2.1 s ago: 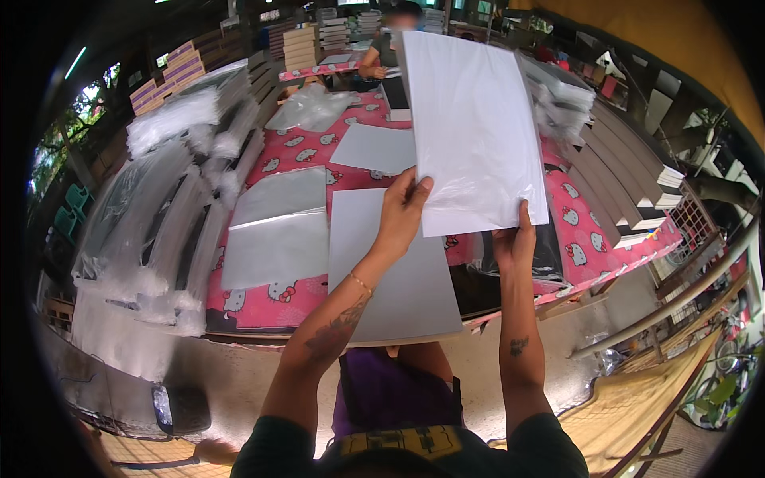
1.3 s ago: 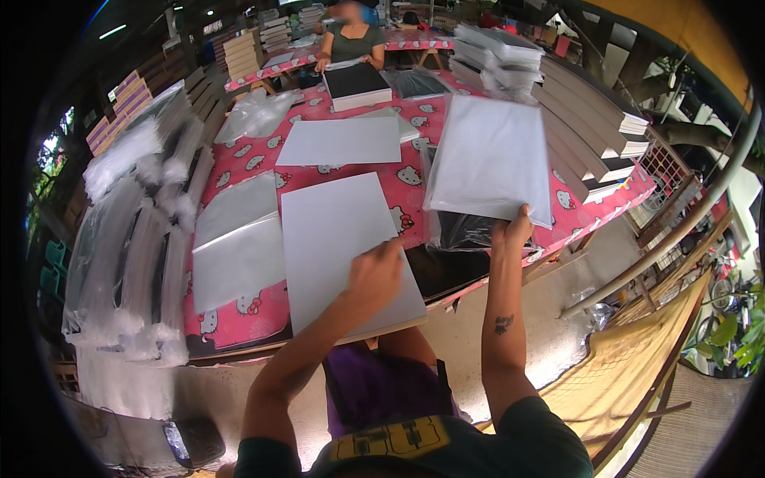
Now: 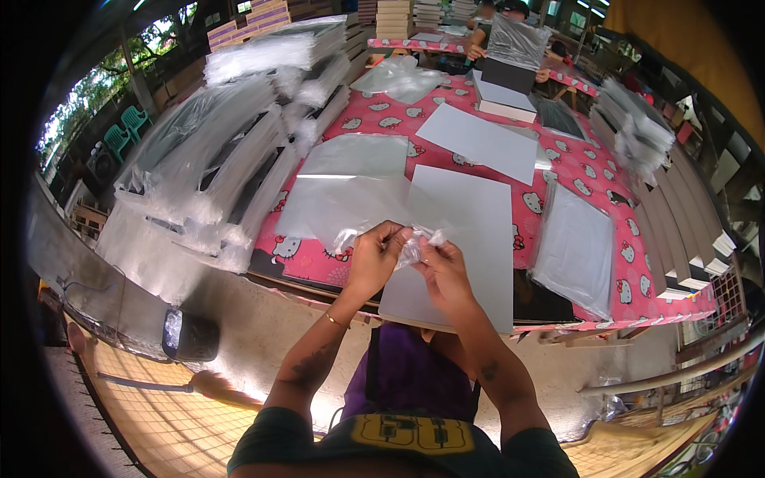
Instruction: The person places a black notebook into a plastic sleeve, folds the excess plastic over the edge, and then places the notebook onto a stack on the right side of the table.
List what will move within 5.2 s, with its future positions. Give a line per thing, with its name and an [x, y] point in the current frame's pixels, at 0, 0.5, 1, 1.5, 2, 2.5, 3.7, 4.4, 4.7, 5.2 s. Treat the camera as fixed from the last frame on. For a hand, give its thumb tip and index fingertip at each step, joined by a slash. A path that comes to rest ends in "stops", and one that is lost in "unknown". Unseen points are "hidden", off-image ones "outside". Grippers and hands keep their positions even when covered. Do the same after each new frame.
clear plastic sleeve: [388, 237] [537, 246] [452, 249] [450, 245] [456, 246] [465, 253] [485, 288] [489, 318] [454, 344] [440, 340]
clear plastic sleeve: [356, 225] [238, 156] [336, 213] stops
left hand: [407, 235]/[404, 233] [296, 178]/[287, 171] [424, 237]/[423, 241] [435, 233]/[433, 232] [429, 228]/[421, 232] [425, 251]/[421, 247] [346, 280]/[368, 263] [397, 300]/[401, 308] [360, 300]/[371, 312] [373, 325]/[380, 306]
right hand: [426, 238]/[416, 236] [607, 245]/[601, 235] [458, 247]/[460, 243] [459, 258]/[464, 258] [461, 270]/[466, 266] [449, 269]/[446, 260] [579, 285]/[561, 304] [548, 330]/[527, 327] [540, 362]/[523, 362] [505, 344]/[512, 321]

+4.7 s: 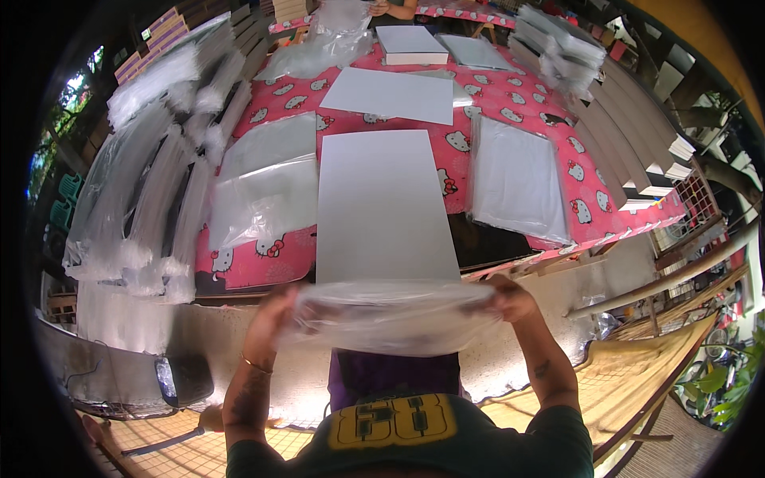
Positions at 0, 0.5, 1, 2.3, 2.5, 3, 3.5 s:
black and white board: [382, 206] [383, 210] [365, 183] [508, 85] [537, 130] [511, 172] [515, 180]
clear plastic sleeve: [392, 315] [387, 311] [346, 220] [511, 100] [534, 138] [507, 173] [514, 180]
clear plastic sleeve: [257, 209] [257, 209] [257, 209] [257, 209] [257, 209] [251, 200] [337, 218]
left hand: [290, 295]/[306, 303] [318, 314]/[319, 293] [185, 237]/[202, 192] [461, 138]/[461, 143] [437, 212]/[441, 219] [257, 196]/[247, 209] [332, 202]/[320, 197]
right hand: [497, 310]/[478, 314] [461, 295]/[461, 270] [556, 178]/[521, 130] [581, 171]/[577, 162] [581, 195]/[583, 187] [560, 193]/[565, 187] [413, 180]/[402, 176]

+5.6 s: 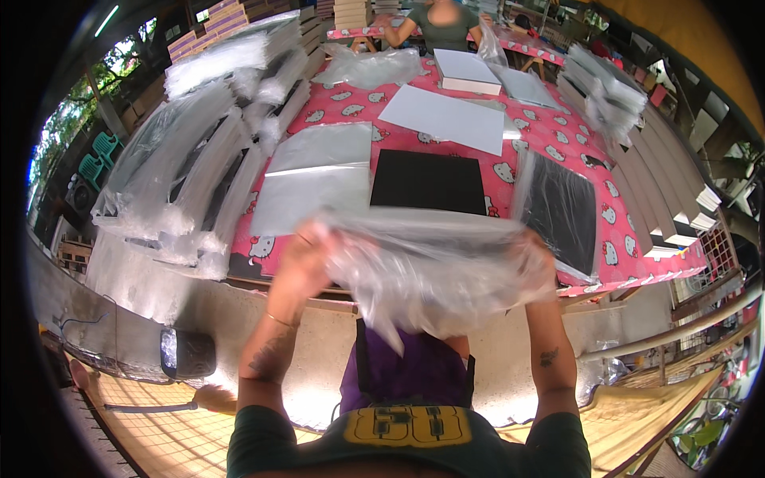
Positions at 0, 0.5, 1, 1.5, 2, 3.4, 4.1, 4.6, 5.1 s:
black and white board: [428, 194] [428, 194] [429, 234] [436, 121] [431, 118] [557, 209] stops
clear plastic sleeve: [428, 269] [439, 309] [421, 322] [438, 133] [430, 128] [556, 209] stops
clear plastic sleeve: hidden hidden hidden hidden hidden hidden [417, 208] [473, 223] [432, 231]
clear plastic sleeve: hidden hidden hidden hidden hidden hidden [370, 211] [291, 194] [292, 204]
left hand: [336, 235]/[343, 249] [347, 304]/[350, 304] [345, 320]/[348, 290] [285, 149]/[302, 121] [346, 191]/[349, 189] [303, 213]/[303, 216] [329, 195]/[333, 206] [326, 212]/[324, 202] [386, 223]/[382, 227]
right hand: [511, 249]/[502, 239] [520, 326]/[498, 303] [492, 326]/[498, 295] [584, 162]/[573, 130] [492, 199]/[485, 203] [577, 253]/[578, 248] [488, 209]/[477, 202] [491, 212]/[482, 207] [431, 254]/[434, 246]

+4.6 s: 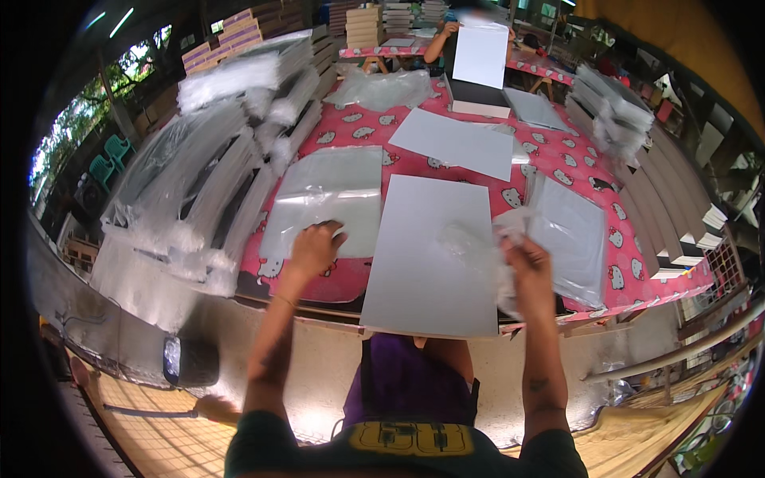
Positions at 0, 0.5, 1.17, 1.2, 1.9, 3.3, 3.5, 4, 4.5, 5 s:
black and white board: [432, 251] [432, 251] [432, 251] [432, 251] [432, 251] [438, 260] [438, 266] [433, 140] [434, 146] [539, 146]
clear plastic sleeve: [488, 253] [447, 260] [426, 280] [427, 265] [444, 309] [427, 350] [430, 350] [434, 158] [433, 152] [540, 156]
left hand: [343, 234]/[341, 224] [402, 250]/[398, 253] [394, 283]/[410, 269] [396, 266]/[412, 250] [345, 298]/[349, 290] [358, 332]/[356, 307] [358, 338]/[360, 318] [299, 158]/[314, 140] [352, 207]/[350, 197] [495, 168]/[486, 165]
right hand: [506, 243]/[498, 238] [446, 283]/[449, 275] [449, 303]/[449, 296] [450, 285]/[455, 279] [547, 303]/[519, 292] [496, 354]/[501, 332] [503, 352]/[509, 327] [567, 171]/[554, 152] [497, 210]/[491, 212] [595, 230]/[595, 222]

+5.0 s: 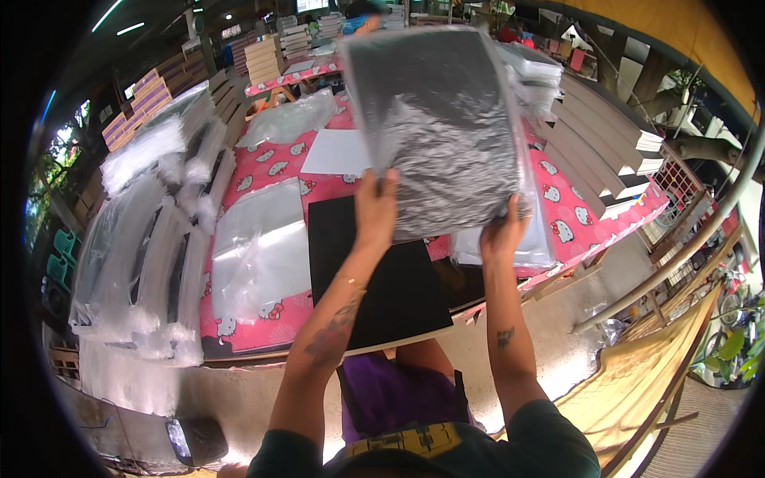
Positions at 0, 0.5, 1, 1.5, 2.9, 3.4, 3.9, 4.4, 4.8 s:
black and white board: [436, 134] [506, 210] [493, 208] stops
clear plastic sleeve: [439, 143] [504, 212] [493, 208] stops
clear plastic sleeve: [245, 275] [245, 275] [243, 304] [345, 271] [353, 284] [351, 291] [353, 253] [369, 305] [348, 304]
left hand: [395, 170]/[388, 169] [269, 260]/[269, 248] [247, 281]/[239, 279] [329, 248]/[322, 243] [296, 259]/[284, 251] [311, 300]/[312, 297] [310, 287]/[295, 280] [276, 280]/[287, 281] [282, 281]/[301, 290]
right hand: [518, 196]/[518, 189] [549, 243]/[555, 242] [385, 261]/[381, 244] [383, 218]/[368, 227] [401, 265]/[397, 260] [406, 278]/[394, 258] [420, 255]/[437, 246] [464, 310]/[429, 297] [441, 296]/[438, 297]

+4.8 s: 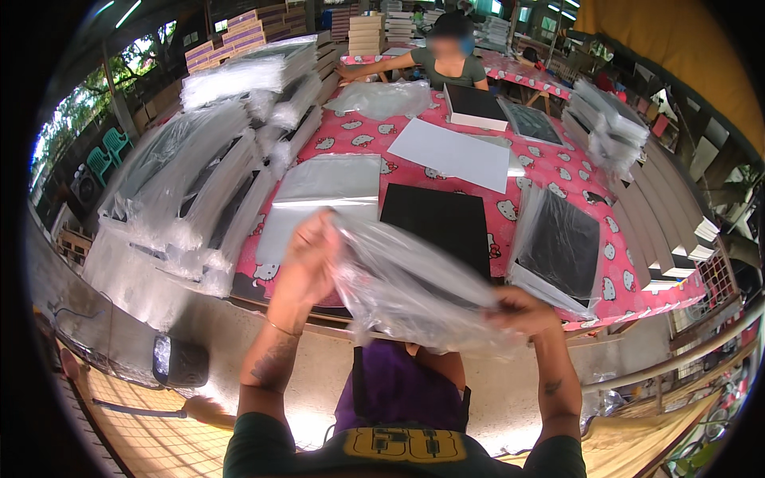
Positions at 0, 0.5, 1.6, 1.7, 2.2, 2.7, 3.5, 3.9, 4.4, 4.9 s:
black and white board: [433, 245] [433, 245] [424, 257] [425, 257] [416, 288] [414, 146] [528, 168] [564, 239] [557, 248] [559, 245]
clear plastic sleeve: [412, 290] [433, 298] [420, 341] [421, 340] [427, 356] [413, 159] [527, 175] [563, 239] [557, 248] [559, 245]
clear plastic sleeve: hidden hidden hidden hidden hidden hidden hidden hidden [320, 223] [372, 242]
left hand: [358, 249]/[372, 263] [362, 303]/[370, 305] [353, 328]/[357, 310] [353, 330]/[356, 308] [326, 327]/[332, 309] [322, 189]/[328, 175] [474, 188]/[470, 190] [455, 231]/[454, 241] [294, 249]/[293, 248] [397, 262]/[391, 255]
right hand: [493, 308]/[489, 309] [518, 291]/[510, 300] [488, 341]/[490, 323] [490, 340]/[494, 319] [528, 346]/[527, 321] [508, 191]/[500, 183] [569, 242]/[567, 244] [591, 285]/[589, 282] [586, 314]/[595, 315] [410, 271]/[397, 270]

